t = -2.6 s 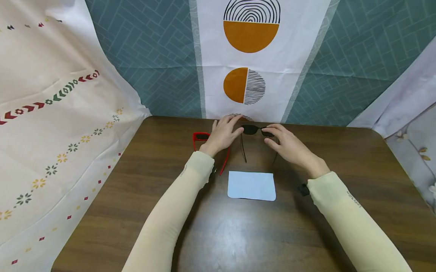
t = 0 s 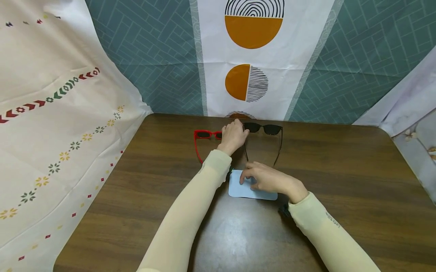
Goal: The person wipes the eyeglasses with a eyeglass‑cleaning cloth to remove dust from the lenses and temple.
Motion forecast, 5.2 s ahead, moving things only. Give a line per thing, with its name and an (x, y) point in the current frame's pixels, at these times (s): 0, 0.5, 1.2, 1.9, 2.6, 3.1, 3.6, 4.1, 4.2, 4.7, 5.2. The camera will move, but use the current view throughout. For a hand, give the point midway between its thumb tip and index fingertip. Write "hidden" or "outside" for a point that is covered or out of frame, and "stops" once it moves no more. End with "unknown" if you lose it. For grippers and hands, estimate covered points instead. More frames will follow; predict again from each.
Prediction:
black sunglasses: (262, 129) (262, 129) (262, 130) (263, 130) (263, 129) (263, 129) (266, 129) (267, 129) (268, 129) (271, 129) (272, 129)
light blue cleaning cloth: (253, 187) (253, 187) (253, 187) (253, 190) (255, 192) (253, 191) (250, 189) (254, 189) (254, 189) (255, 184) (265, 177)
left hand: (243, 129) (241, 131) (241, 130) (242, 130) (243, 127) (243, 125) (248, 124) (251, 121) (252, 121) (255, 122) (261, 120)
right hand: (246, 188) (245, 188) (246, 187) (248, 186) (257, 193) (256, 193) (254, 190) (252, 186) (252, 186) (255, 184) (261, 174)

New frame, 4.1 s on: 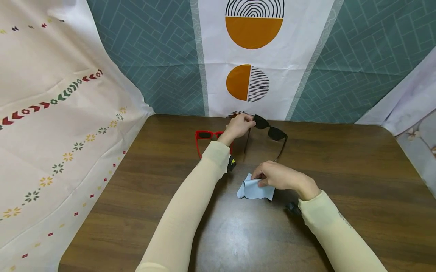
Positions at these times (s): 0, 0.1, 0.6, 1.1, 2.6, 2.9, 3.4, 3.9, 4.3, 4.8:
black sunglasses: (268, 129) (269, 129) (272, 129) (272, 129) (263, 130) (262, 133) (259, 146) (255, 142) (255, 148) (259, 149)
light blue cleaning cloth: (255, 189) (255, 189) (255, 184) (265, 176) (282, 152) (286, 150) (291, 144) (289, 138) (280, 126) (265, 125)
left hand: (252, 121) (253, 121) (256, 122) (262, 120) (260, 113) (260, 116) (257, 124) (252, 116) (251, 122) (250, 123)
right hand: (253, 186) (254, 186) (256, 184) (262, 174) (282, 145) (286, 143) (290, 135) (291, 128) (281, 118) (260, 123)

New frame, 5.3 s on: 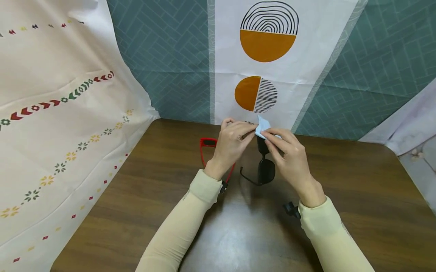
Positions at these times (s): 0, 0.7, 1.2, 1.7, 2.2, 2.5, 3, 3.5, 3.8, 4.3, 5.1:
black sunglasses: (264, 158) (266, 153) (262, 150) (260, 148) (255, 146) (259, 152) (260, 155) (257, 154) (255, 151) stops
light blue cleaning cloth: (263, 128) (262, 129) (261, 134) (260, 137) (281, 140) (287, 136) (266, 135) (262, 130) (261, 131) (260, 135) (286, 140)
left hand: (256, 128) (249, 124) (243, 120) (242, 119) (244, 120) (251, 125) (254, 128) (251, 125) (248, 122) (243, 118) (248, 122)
right hand: (263, 138) (258, 141) (259, 146) (261, 149) (284, 130) (292, 126) (265, 138) (261, 142) (259, 145) (259, 150) (293, 127)

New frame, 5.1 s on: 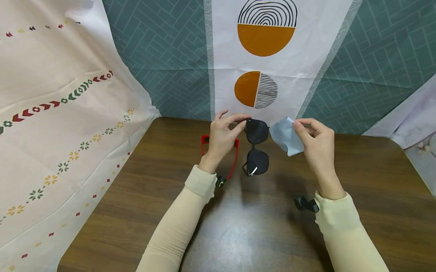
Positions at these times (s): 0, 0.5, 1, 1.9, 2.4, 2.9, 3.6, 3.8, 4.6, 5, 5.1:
black sunglasses: (255, 147) (260, 153) (256, 146) (259, 150) (265, 156) (257, 146) (258, 138) (257, 139) (253, 138) (249, 133) (248, 133)
light blue cleaning cloth: (286, 136) (274, 137) (270, 135) (295, 132) (262, 129) (255, 134) (284, 138) (284, 137) (253, 139) (251, 141) (251, 142)
left hand: (247, 118) (255, 124) (246, 118) (251, 123) (254, 127) (242, 118) (240, 116) (241, 117) (236, 114) (231, 111) (230, 111)
right hand: (292, 123) (274, 130) (270, 135) (300, 120) (260, 136) (255, 145) (288, 126) (287, 126) (252, 149) (251, 153) (251, 154)

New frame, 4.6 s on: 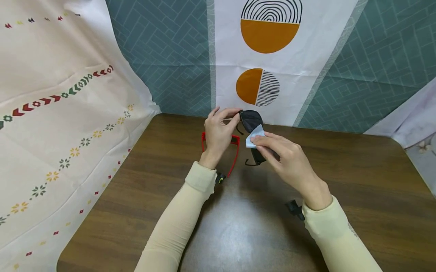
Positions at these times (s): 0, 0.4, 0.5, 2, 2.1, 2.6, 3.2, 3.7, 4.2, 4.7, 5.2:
black sunglasses: (255, 136) (251, 131) (250, 131) (254, 139) (255, 138) (248, 132) (245, 126) (250, 133) (248, 132) (243, 129) (241, 127)
light blue cleaning cloth: (255, 137) (254, 139) (253, 140) (274, 141) (264, 142) (254, 138) (275, 162) (284, 134) (264, 145) (264, 149) (265, 159)
left hand: (238, 111) (233, 109) (233, 109) (242, 112) (242, 112) (232, 108) (227, 105) (236, 108) (232, 108) (225, 106) (221, 105)
right hand: (254, 147) (253, 151) (253, 152) (272, 133) (262, 139) (253, 149) (267, 156) (284, 127) (260, 142) (260, 145) (258, 153)

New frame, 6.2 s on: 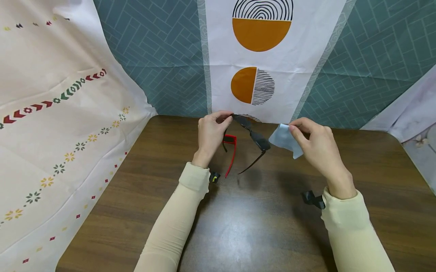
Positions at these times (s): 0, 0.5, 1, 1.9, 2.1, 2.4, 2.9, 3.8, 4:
black sunglasses: (251, 132) (258, 135) (263, 141) (251, 124) (250, 122) (254, 122) (266, 141) (265, 146) (264, 148)
light blue cleaning cloth: (286, 140) (294, 138) (277, 140) (277, 142) (274, 140) (277, 141) (287, 144) (284, 135) (283, 135)
left hand: (231, 114) (237, 122) (244, 126) (226, 116) (226, 116) (230, 117) (246, 132) (264, 148) (264, 149)
right hand: (287, 128) (297, 122) (279, 130) (280, 129) (277, 129) (280, 128) (291, 130) (286, 126) (286, 125)

